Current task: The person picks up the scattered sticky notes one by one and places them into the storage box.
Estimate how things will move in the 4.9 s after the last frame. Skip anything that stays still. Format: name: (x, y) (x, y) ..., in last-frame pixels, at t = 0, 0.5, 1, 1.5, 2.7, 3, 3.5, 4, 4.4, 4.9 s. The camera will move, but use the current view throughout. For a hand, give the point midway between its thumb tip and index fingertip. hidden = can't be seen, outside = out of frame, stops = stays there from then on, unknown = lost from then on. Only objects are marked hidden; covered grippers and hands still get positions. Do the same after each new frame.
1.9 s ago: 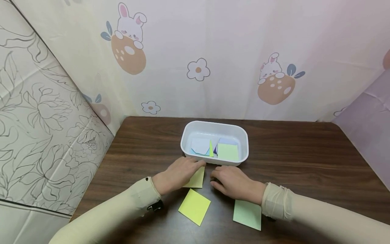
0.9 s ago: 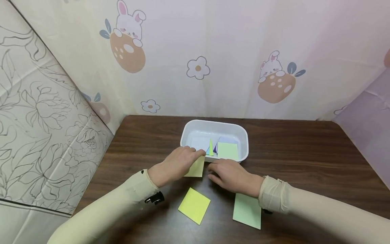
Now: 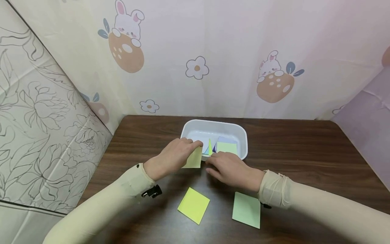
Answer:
pale yellow sticky note pad: (193, 157) (192, 152) (194, 146) (195, 143) (200, 143) (201, 144) stops
left hand: (200, 150) (199, 144) (200, 137) (201, 133) (207, 133) (208, 136) (209, 139) (207, 140) (209, 141) (210, 142)
right hand: (213, 169) (213, 165) (215, 164) (216, 160) (225, 149) (226, 149) (226, 150) stops

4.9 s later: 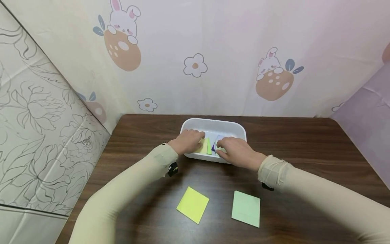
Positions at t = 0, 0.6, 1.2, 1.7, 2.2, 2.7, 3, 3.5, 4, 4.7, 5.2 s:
left hand: (209, 141) (209, 141) (212, 142) (214, 147) (219, 153) (221, 158) (220, 161) (223, 167) (226, 175) (229, 184) (230, 188)
right hand: (224, 151) (224, 149) (225, 150) (224, 154) (224, 162) (225, 167) (228, 174) (229, 178) (237, 181) (246, 192) (248, 202)

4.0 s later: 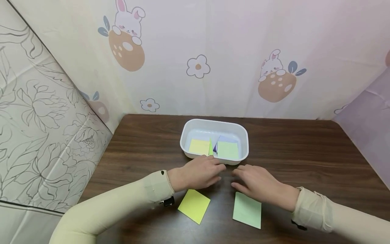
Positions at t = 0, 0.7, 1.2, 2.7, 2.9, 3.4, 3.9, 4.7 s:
light green sticky note pad: (247, 211) (247, 211) (247, 211) (248, 210) (248, 208) (250, 204) (252, 198) (254, 191)
left hand: (228, 176) (231, 185) (232, 189) (230, 192) (231, 190) (232, 188) (233, 185) (233, 180)
right hand: (239, 182) (248, 193) (250, 203) (252, 203) (252, 200) (253, 195) (256, 191) (257, 184)

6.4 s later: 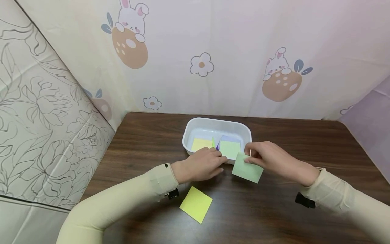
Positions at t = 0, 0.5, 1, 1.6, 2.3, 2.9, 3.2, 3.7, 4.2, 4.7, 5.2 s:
light green sticky note pad: (248, 168) (246, 163) (244, 158) (241, 151) (240, 147) (237, 145) (236, 145) (235, 145) stops
left hand: (230, 167) (228, 164) (226, 160) (224, 153) (222, 150) (223, 148) stops
right hand: (253, 161) (251, 156) (250, 150) (247, 144) (246, 139) (243, 138) (241, 138) (240, 138) (239, 139) stops

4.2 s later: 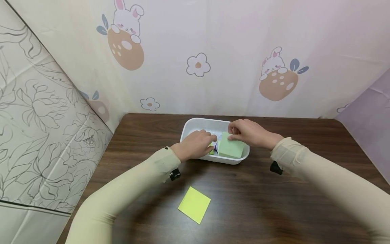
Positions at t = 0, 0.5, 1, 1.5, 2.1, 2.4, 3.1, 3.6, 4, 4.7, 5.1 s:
left hand: (219, 145) (219, 145) (220, 147) (220, 147) (220, 147) (220, 147) (219, 144) (219, 145) (220, 149) (222, 159) (219, 182)
right hand: (236, 138) (235, 139) (234, 141) (234, 139) (232, 138) (231, 138) (231, 132) (234, 134) (234, 140) (232, 151) (231, 159)

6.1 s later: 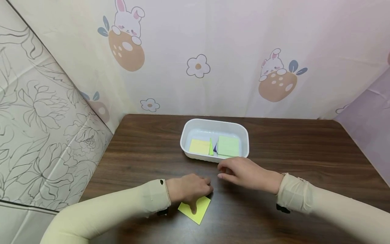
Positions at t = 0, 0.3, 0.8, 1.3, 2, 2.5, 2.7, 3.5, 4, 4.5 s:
bright yellow sticky note pad: (194, 206) (195, 206) (198, 202) (199, 197) (200, 187) (199, 179) (198, 174) (197, 159) (197, 151) (199, 145)
left hand: (208, 206) (208, 206) (210, 198) (212, 190) (215, 181) (212, 172) (210, 167) (205, 151) (206, 141) (209, 135)
right hand: (225, 176) (224, 177) (222, 178) (223, 178) (223, 173) (225, 170) (225, 170) (225, 165) (226, 161) (225, 158)

